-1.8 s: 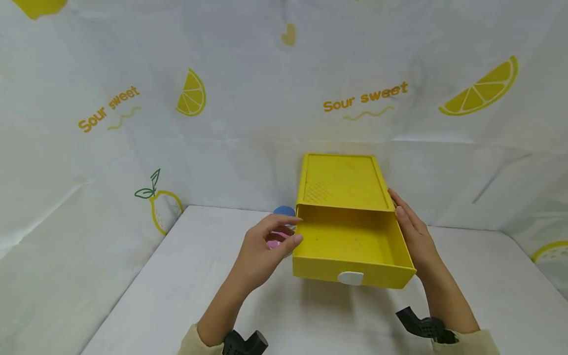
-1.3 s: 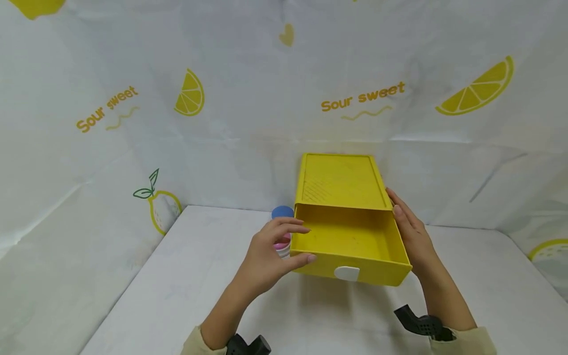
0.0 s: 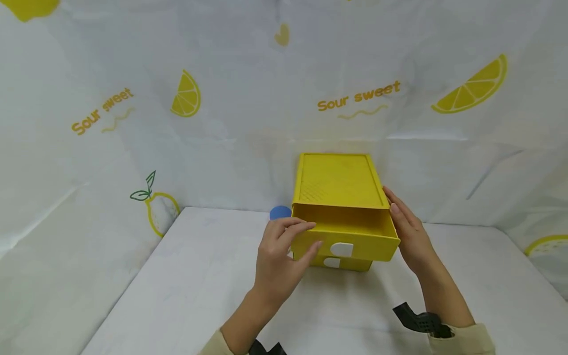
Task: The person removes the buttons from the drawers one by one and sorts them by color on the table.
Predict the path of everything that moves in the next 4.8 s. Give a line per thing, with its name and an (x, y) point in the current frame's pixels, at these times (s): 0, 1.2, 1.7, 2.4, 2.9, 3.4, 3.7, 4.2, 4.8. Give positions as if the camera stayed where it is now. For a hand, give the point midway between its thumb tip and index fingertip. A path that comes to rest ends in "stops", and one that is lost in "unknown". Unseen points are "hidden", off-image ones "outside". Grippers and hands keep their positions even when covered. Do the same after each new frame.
yellow drawer with white handle: (343, 243) (344, 233) (342, 221) stops
yellow drawer with white handle: hidden hidden (338, 244) (338, 244) (338, 243) (338, 243) (338, 243) (338, 248) (339, 257)
left hand: (323, 235) (345, 239) (344, 222) (334, 235) (337, 243) (337, 244) (338, 244) (338, 251) (338, 262)
right hand: (397, 197) (395, 196) (388, 202) (385, 201) stops

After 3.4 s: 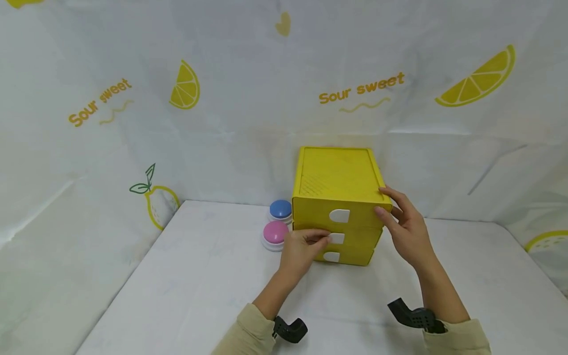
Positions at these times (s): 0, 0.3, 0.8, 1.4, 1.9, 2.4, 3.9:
yellow drawer with white handle: (338, 238) (338, 238) (338, 243) (339, 252) (340, 260) (340, 269) (340, 276)
left hand: (338, 239) (339, 239) (339, 246) (339, 257) (339, 266) (340, 276) (329, 257)

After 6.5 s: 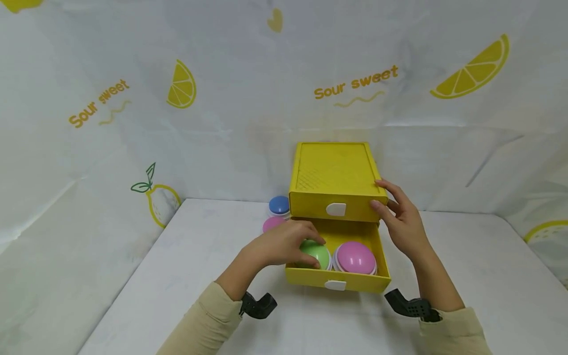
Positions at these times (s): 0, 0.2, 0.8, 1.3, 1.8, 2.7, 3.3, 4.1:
green button with white base: (314, 256) (314, 257) (315, 256) (314, 256) (313, 254) (309, 249) (276, 229) (260, 252)
left hand: (329, 258) (329, 253) (329, 251) (329, 251) (327, 251) (323, 245) (279, 220) (266, 239)

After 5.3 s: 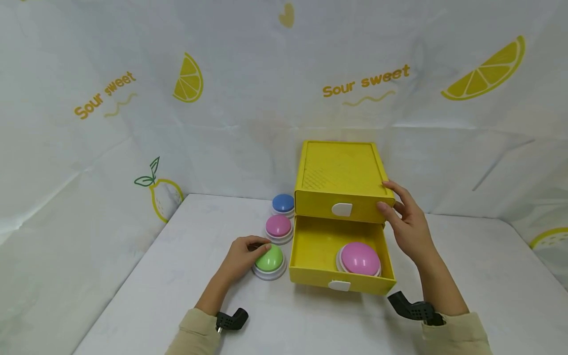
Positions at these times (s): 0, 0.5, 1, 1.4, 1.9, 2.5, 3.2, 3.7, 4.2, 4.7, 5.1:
left hand: (276, 246) (277, 260) (281, 256) (282, 257) (289, 234) (342, 241) (370, 246) (373, 254) (375, 255) (377, 256) (372, 246)

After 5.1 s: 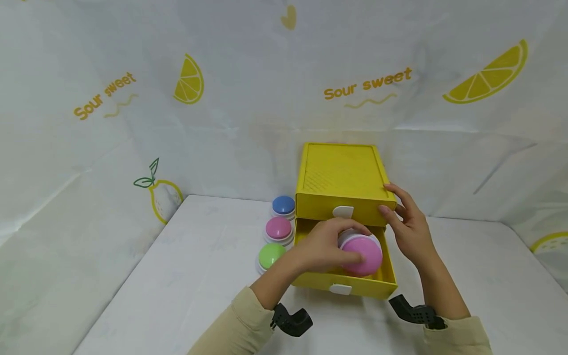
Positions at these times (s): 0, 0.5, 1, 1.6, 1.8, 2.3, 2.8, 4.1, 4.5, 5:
pink button with white base: (360, 252) (328, 233) (270, 207) (245, 204) (244, 209) (248, 223) (249, 226) (254, 227) stops
left hand: (373, 250) (336, 228) (271, 200) (247, 196) (245, 201) (248, 215) (250, 221) (253, 205) (296, 223) (294, 249)

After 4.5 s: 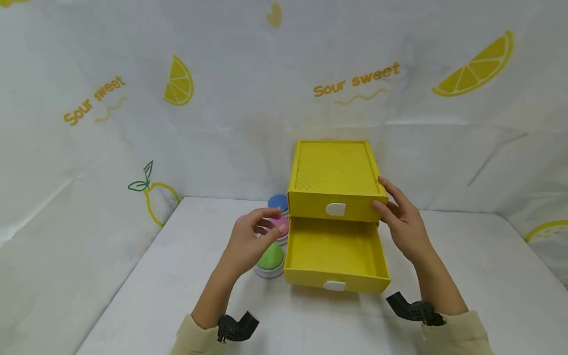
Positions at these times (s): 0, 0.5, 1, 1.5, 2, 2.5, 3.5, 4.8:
yellow drawer with white handle: (336, 278) (336, 278) (336, 278) (336, 278) (339, 278) (338, 271) (335, 241) (334, 230)
left hand: (289, 221) (287, 247) (326, 284) (338, 290) (345, 290) (339, 278) (337, 244) (333, 253)

